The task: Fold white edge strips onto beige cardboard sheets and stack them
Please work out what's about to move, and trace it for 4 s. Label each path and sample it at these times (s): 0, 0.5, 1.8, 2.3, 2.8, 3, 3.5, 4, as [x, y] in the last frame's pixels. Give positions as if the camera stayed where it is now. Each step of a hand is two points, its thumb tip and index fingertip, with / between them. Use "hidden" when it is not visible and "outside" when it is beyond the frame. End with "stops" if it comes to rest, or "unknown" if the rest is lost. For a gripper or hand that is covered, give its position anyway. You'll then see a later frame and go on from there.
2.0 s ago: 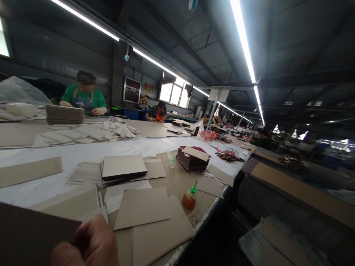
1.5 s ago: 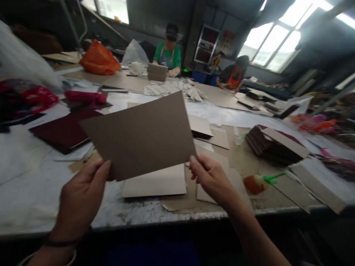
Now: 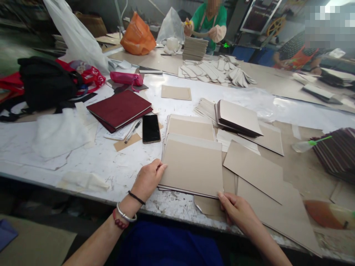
white-lined folder cover: [194, 143] [194, 143] [194, 143] [194, 143] [194, 143] [194, 143] [193, 162] [192, 164]
left hand: [165, 165]/[163, 171] [166, 166]/[163, 171] [167, 168]/[162, 168] [167, 169]/[160, 168] [167, 168]/[160, 168] [169, 168]/[160, 167] [175, 165]/[171, 167] [177, 171]/[176, 164]
right hand: [218, 193]/[224, 210] [218, 193]/[225, 210] [220, 193]/[220, 207] stops

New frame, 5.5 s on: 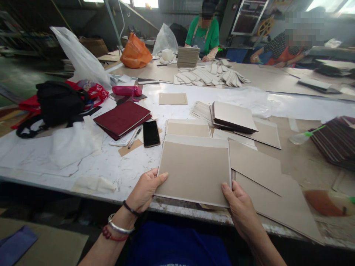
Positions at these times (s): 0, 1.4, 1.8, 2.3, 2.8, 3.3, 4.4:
glued beige cardboard sheet: [194, 172] [188, 163] [189, 163] [189, 165] [189, 164] [188, 164] [186, 164]
white-lined folder cover: [194, 168] [188, 160] [189, 160] [189, 160] [189, 160] [188, 160] [186, 160]
left hand: [172, 174]/[173, 168] [170, 167]/[163, 177] [169, 167]/[161, 177] [168, 179]/[162, 166] [168, 182]/[166, 168] [168, 181]/[166, 168] [165, 178]/[166, 167]
right hand: [222, 183]/[218, 177] [212, 170]/[216, 178] [212, 171]/[215, 179] [212, 170]/[214, 179] [212, 170]/[214, 178] [211, 170]/[215, 177] [193, 164]/[196, 150]

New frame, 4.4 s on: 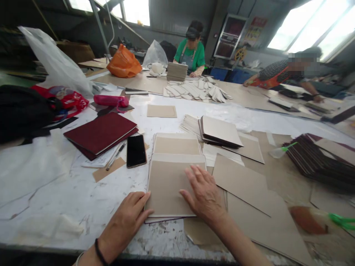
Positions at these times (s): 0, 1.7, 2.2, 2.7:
glued beige cardboard sheet: [175, 188] [171, 161] [171, 160] [170, 155]
white-lined folder cover: [175, 184] [171, 159] [170, 158] [170, 153]
left hand: [151, 209]/[153, 194] [152, 161]/[145, 159] [148, 163]/[142, 161] [144, 177]/[139, 172]
right hand: [183, 189]/[187, 172] [207, 148]/[206, 142] [216, 137]/[212, 135] [221, 134]/[218, 134]

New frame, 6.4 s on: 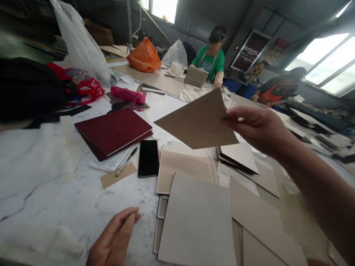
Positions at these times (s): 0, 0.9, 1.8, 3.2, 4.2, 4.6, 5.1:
glued beige cardboard sheet: [199, 122] hidden hidden [217, 254] [219, 251] [217, 249] [215, 249]

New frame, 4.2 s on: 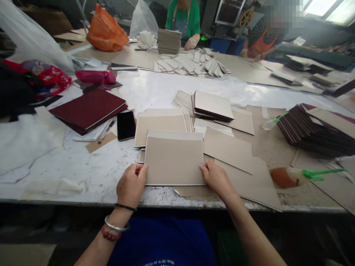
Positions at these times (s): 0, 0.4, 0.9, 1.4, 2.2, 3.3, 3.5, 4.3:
left hand: [145, 166]/[144, 170] [144, 167]/[143, 170] [145, 166]/[144, 170] [144, 167]/[143, 170] [148, 170]/[154, 162] [150, 183]/[153, 163] [150, 183]/[153, 163] [166, 179]/[166, 162]

